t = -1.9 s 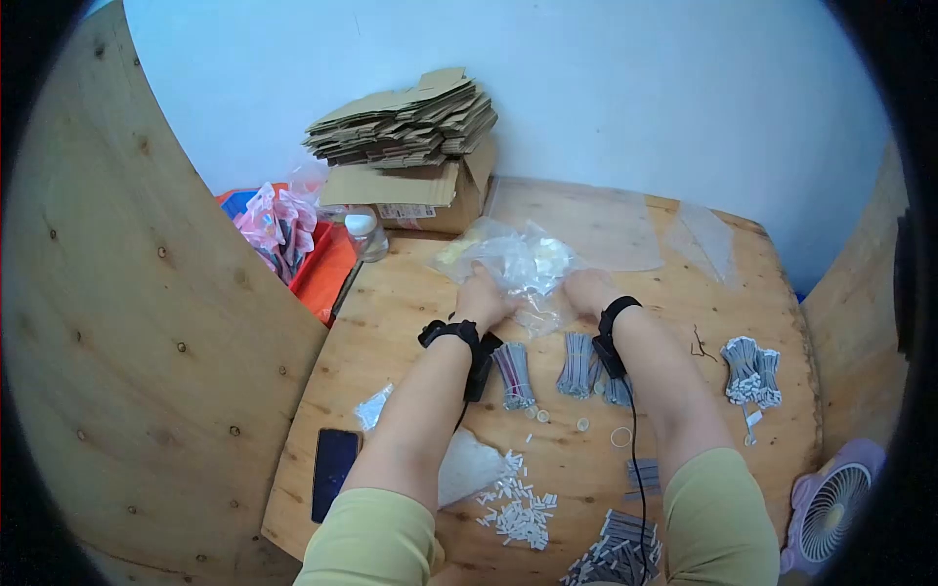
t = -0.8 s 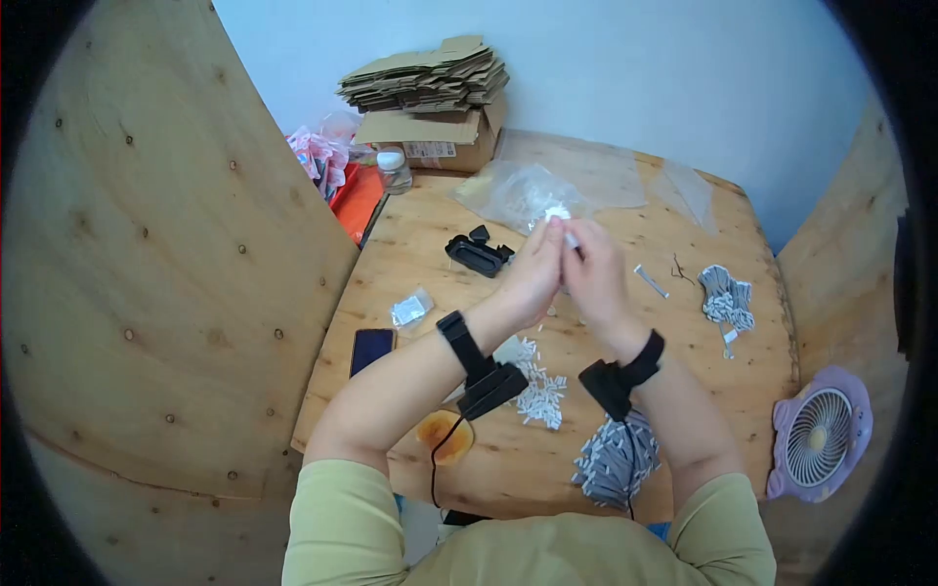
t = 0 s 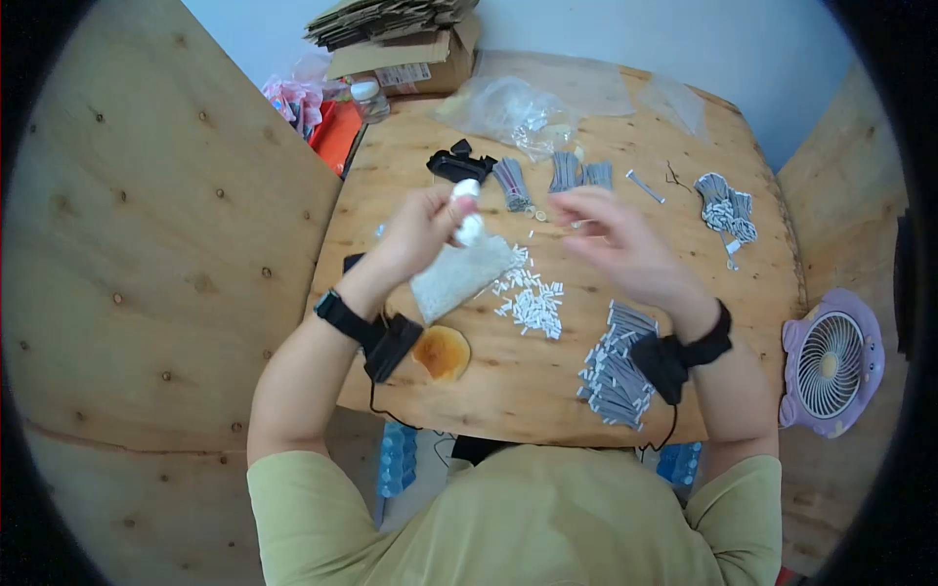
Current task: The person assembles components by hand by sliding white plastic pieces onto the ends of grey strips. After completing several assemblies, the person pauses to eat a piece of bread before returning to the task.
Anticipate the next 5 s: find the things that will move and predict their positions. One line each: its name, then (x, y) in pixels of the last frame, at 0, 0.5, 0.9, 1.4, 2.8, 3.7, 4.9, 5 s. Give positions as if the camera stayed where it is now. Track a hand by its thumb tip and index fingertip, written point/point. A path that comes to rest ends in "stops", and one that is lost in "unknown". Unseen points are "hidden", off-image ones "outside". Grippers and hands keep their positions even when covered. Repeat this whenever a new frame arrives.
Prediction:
crumpled white tissue: (466, 212) (426, 224) stops
flat grey strip: (645, 289) (645, 289) (632, 289) (635, 280) (655, 348) (658, 340) (665, 356) (665, 356)
left hand: (469, 202)/(480, 213) (408, 216)/(391, 211) (553, 344)/(551, 339) (565, 339)/(553, 329) (652, 339)/(653, 339) (655, 326)/(658, 328) (662, 341)/(669, 337) (663, 339)/(670, 339)
right hand: (573, 235)/(559, 205) (686, 293)/(683, 285) (649, 292)/(647, 292) (648, 288)/(645, 283) (676, 347)/(670, 342) (679, 339)/(671, 335) (679, 352)/(679, 352) (680, 354)/(679, 352)

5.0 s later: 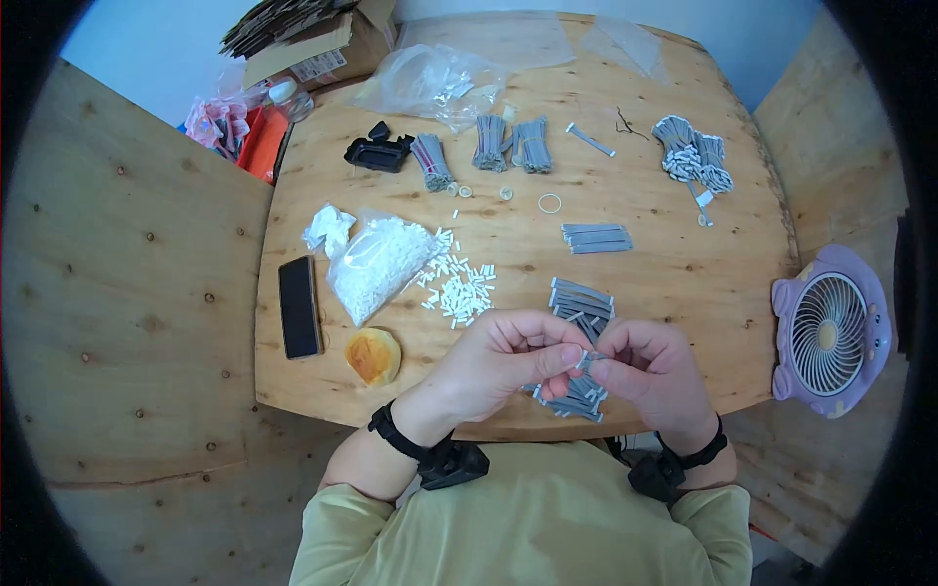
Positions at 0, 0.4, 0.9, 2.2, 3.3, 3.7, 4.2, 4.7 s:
left hand: (574, 354)/(587, 350) (573, 355)/(589, 346) (569, 357)/(586, 339) (565, 352)/(576, 345) (562, 354)/(578, 344) (562, 354)/(576, 345) (564, 368)/(576, 350) (564, 364)/(566, 354)

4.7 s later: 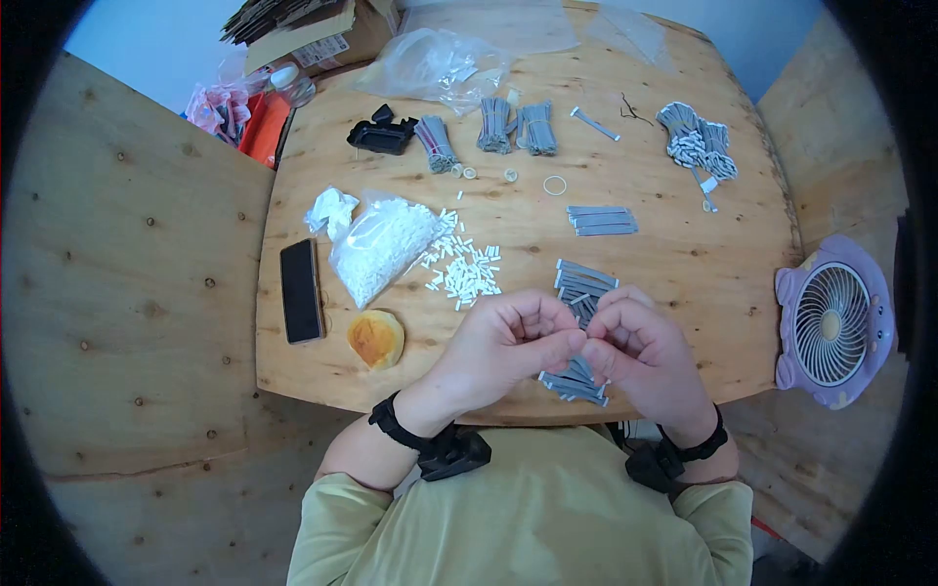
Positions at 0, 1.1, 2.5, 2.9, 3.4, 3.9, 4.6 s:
flat grey strip: hidden (580, 318) (571, 325) (573, 324) (570, 317) (604, 313) (597, 320)
left hand: (574, 340)/(576, 330) (564, 329)/(572, 316) (557, 320)/(565, 319) (553, 316)/(562, 317) (542, 316)/(548, 316) (495, 311)/(486, 303) (524, 303)/(529, 305)
right hand: (594, 346)/(595, 340) (585, 328)/(586, 323) (581, 333)/(577, 331) (579, 331)/(578, 327) (573, 327)/(573, 329) (604, 320)/(607, 323) (597, 329)/(596, 331)

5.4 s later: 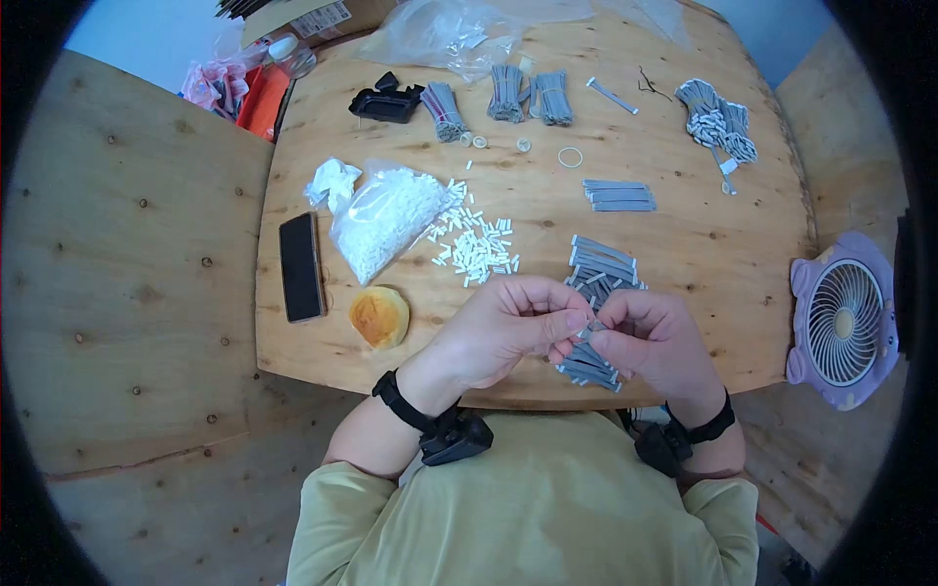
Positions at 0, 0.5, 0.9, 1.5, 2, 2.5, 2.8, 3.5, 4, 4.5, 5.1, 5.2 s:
left hand: (575, 318)/(586, 312) (577, 332)/(592, 314) (575, 327)/(585, 313) (577, 331)/(588, 313) (572, 324)/(583, 306) (575, 331)/(588, 314) (573, 330)/(586, 313) (574, 343)/(587, 324) (587, 306)/(588, 303) (568, 265)/(568, 268) (334, 322)/(321, 303) (356, 343)/(327, 292)
right hand: (600, 338)/(601, 338) (603, 334)/(603, 334) (603, 331)/(598, 334) (603, 331)/(597, 327) (614, 329)/(615, 329) (608, 337)/(612, 336) (611, 333)/(614, 336) (606, 337)/(606, 341) (606, 315)/(605, 322) (631, 283)/(626, 290) (623, 288)/(625, 269) (627, 285)/(630, 264)

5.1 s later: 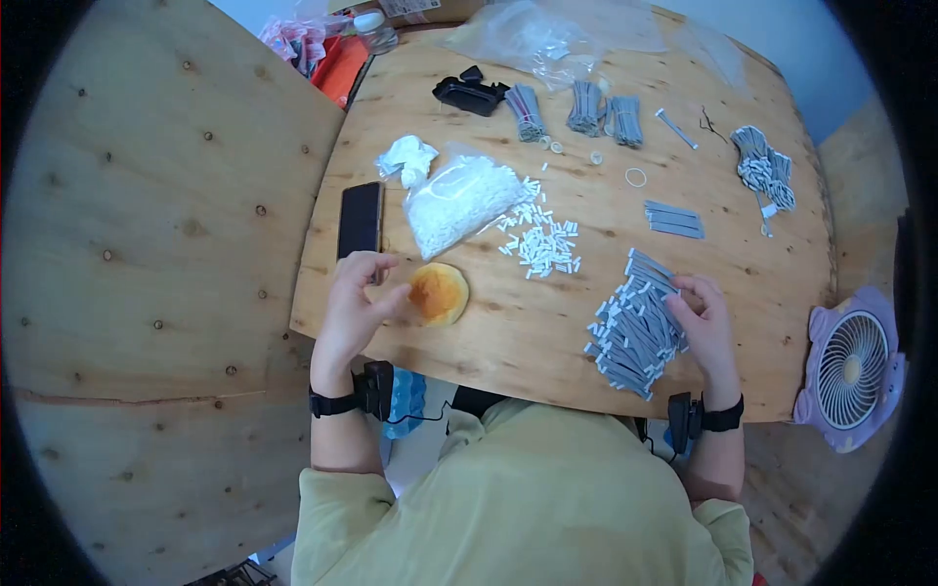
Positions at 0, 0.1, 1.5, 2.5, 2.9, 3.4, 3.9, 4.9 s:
round golden bread bun: (438, 294) (438, 294) (469, 220) (599, 487) (598, 480) (463, 336) (426, 288) (426, 287)
flat grey strip: (677, 231) (677, 231) (677, 231) (677, 231) (677, 231) (666, 229) (678, 225) (703, 256)
left hand: (404, 287)/(393, 266) (420, 312)/(400, 256) (380, 205)/(479, 186) (551, 524)/(676, 520) (527, 452)/(679, 460) (424, 303)/(480, 247) (424, 263)/(405, 231) (411, 157)/(408, 150)
right hand: (674, 299)/(677, 283) (679, 297)/(683, 279) (656, 296)/(657, 286) (696, 270)/(697, 263) (681, 235)/(681, 228) (678, 229)/(677, 222) (702, 226)/(703, 218) (715, 268)/(716, 266)

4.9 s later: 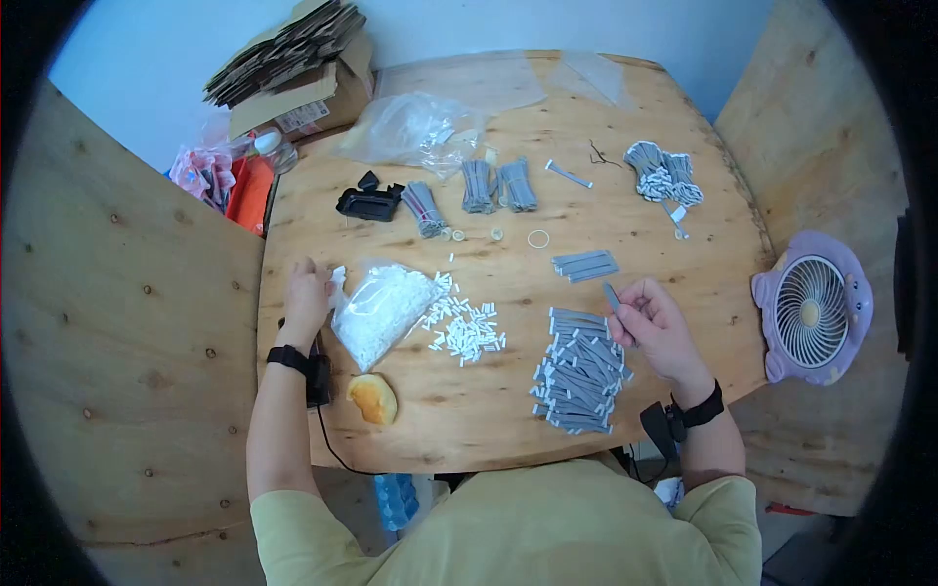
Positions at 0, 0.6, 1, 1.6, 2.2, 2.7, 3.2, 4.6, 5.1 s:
flat grey strip: (613, 299) (641, 327) (642, 343) (617, 355) (586, 363) (579, 370) stops
left hand: (329, 280)/(326, 274) (323, 294)/(321, 290) (368, 355)/(365, 341) (462, 365)/(456, 362) (538, 371)/(541, 364) (565, 372)/(570, 370) (566, 377)/(571, 375) (561, 364)/(571, 356) (566, 364)/(578, 362)
right hand: (623, 309)/(624, 307) (642, 340)/(638, 325) (643, 352)/(643, 344) (611, 362)/(611, 354) (592, 370)/(590, 367) (588, 380)/(587, 378) stops

